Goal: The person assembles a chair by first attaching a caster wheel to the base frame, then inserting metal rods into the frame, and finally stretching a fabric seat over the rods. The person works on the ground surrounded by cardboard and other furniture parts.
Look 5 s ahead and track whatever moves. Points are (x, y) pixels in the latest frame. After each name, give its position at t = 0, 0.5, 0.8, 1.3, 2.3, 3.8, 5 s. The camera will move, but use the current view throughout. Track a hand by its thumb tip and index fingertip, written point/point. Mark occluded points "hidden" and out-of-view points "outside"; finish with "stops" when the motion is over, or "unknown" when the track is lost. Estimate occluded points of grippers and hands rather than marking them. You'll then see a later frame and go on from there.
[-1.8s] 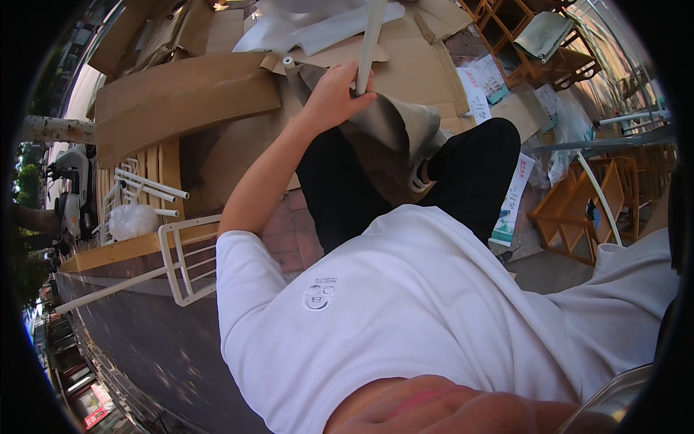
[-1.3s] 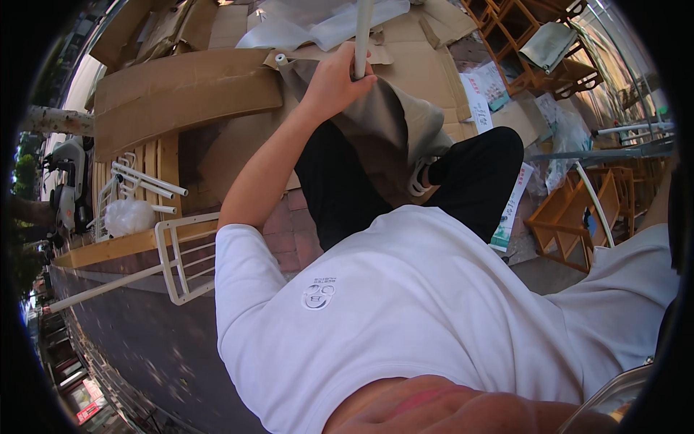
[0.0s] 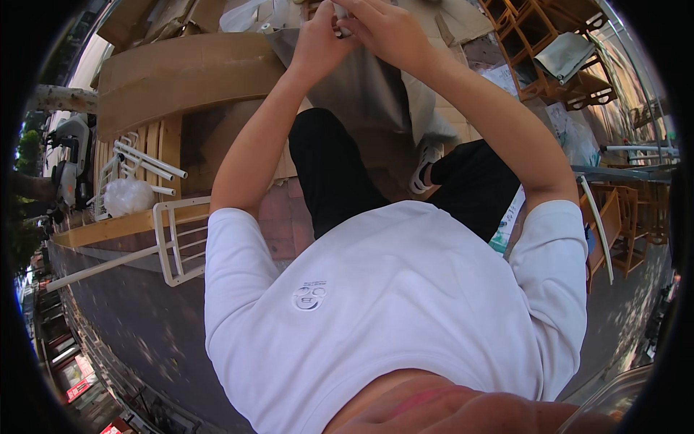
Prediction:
gray fabric seat: (369, 92) (361, 96) (358, 94) (355, 89) (394, 81) (456, 114) (470, 118)
left hand: (356, 34)/(339, 14) (349, 27)/(337, 5) (347, 31)/(335, 10) (347, 38)/(344, 18) (368, 52)/(373, 38) (493, 88)/(503, 85) (490, 93)/(496, 86)
right hand: (346, 21)/(335, 2) (345, 41)/(331, 16) (342, 45)/(326, 20) (357, 52)/(330, 32) (473, 63)/(472, 57) (513, 97)/(517, 87) (514, 94)/(519, 87)

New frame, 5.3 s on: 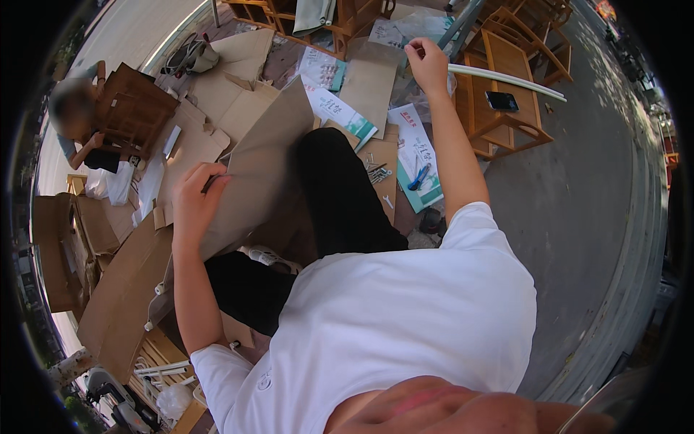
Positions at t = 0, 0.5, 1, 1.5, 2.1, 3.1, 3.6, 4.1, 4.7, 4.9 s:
gray fabric seat: (249, 179) (260, 163) (248, 186) (240, 222) (238, 229) (220, 209) (227, 204) (227, 187) (249, 171) (238, 169)
white metal rod: (507, 79) (501, 80) (496, 82) (332, 42) (280, 42) (135, 157) (175, 152) (181, 152) (207, 131) hidden
left hand: (225, 177)/(220, 172) (216, 181)/(215, 176) (226, 173)/(229, 167) (238, 167)/(237, 160) (238, 174)/(236, 170) (198, 142)/(194, 137) (201, 142)/(197, 138) (202, 145)/(196, 128) (216, 141)/(199, 133) (229, 132)/(221, 118)
right hand: (407, 49)/(411, 48) (454, 62)/(452, 67) (444, 72)/(445, 72) (287, 127)/(288, 104) (236, 156)/(241, 140) (148, 119)/(143, 102) (171, 132)/(168, 114) (378, 126)/(381, 116) (456, 62)/(448, 68) (459, 61)/(457, 61)

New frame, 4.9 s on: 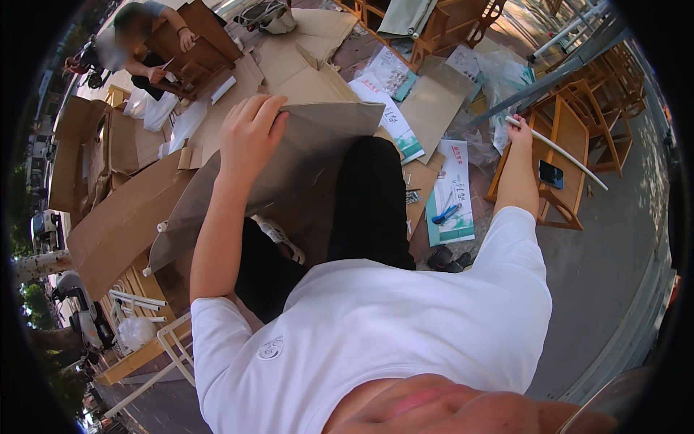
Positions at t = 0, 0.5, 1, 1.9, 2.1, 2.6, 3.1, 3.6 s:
gray fabric seat: (282, 157) (299, 195) (246, 195) (298, 199) (297, 201) (298, 205) (297, 207) (290, 193)
white metal rod: (561, 150) (534, 147) (437, 58) (432, 60) (432, 56) (414, 58) (398, 61) (318, 34)
left hand: (284, 117)/(281, 101) (322, 116)/(331, 107) (366, 107)/(361, 102) (356, 105)/(360, 96) (355, 105)/(359, 100) (353, 108)/(355, 104) (353, 106)/(355, 103) (338, 87)/(335, 84)
right hand: (517, 115)/(514, 114) (442, 155)/(447, 152) (391, 112)/(396, 103) (376, 96)/(380, 87) (385, 89)/(386, 87) (389, 61)/(383, 70) (377, 64)/(370, 73) (331, 62)/(330, 66)

